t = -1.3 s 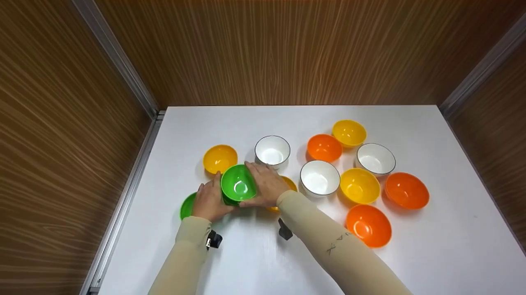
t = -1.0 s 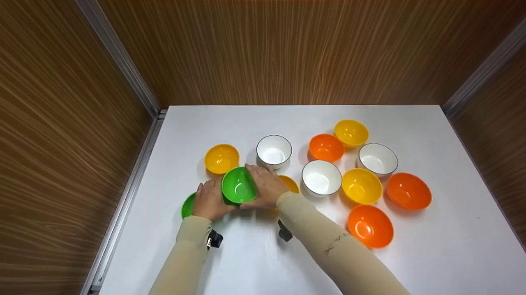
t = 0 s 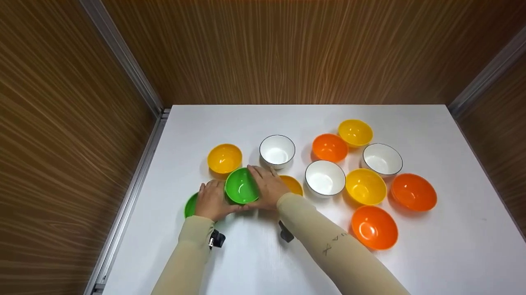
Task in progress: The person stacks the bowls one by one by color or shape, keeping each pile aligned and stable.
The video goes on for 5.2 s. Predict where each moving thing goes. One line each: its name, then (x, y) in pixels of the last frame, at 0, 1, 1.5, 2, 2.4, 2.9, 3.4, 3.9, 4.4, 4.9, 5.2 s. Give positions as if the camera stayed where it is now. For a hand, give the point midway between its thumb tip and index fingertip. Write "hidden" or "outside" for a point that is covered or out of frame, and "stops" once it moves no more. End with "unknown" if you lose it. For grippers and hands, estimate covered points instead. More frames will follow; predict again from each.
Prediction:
green plastic bowl: (192, 206) (192, 206) (210, 211) (210, 210) (214, 203) (224, 192) (239, 183) (247, 182) stops
left hand: (241, 193) (216, 200) (216, 206) (216, 204) (220, 198) (230, 187) (246, 178) (254, 178) stops

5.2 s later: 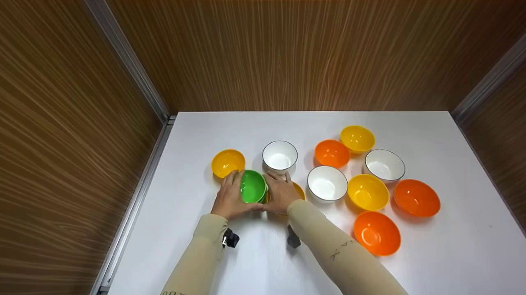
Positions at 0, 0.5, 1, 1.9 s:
left hand: (258, 185) (258, 185) (258, 185) (288, 196)
right hand: (262, 188) (260, 188) (262, 188) (300, 198)

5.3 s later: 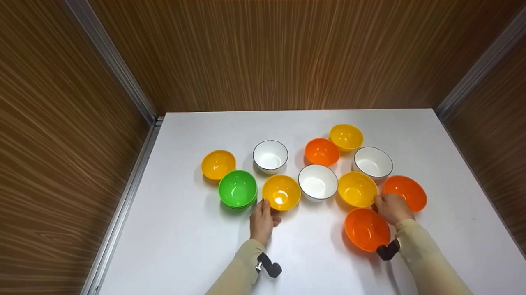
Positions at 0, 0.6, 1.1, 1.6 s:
yellow plastic bowl: (358, 189) (361, 176) (345, 165) (315, 163)
right hand: (377, 200) (382, 188) (366, 174) (339, 170)

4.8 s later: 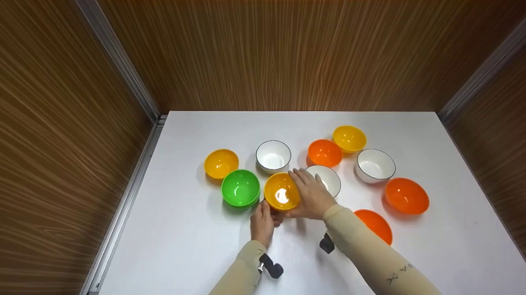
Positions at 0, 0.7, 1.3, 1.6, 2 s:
right hand: (292, 191) (293, 189) (294, 185) (316, 163) (352, 140)

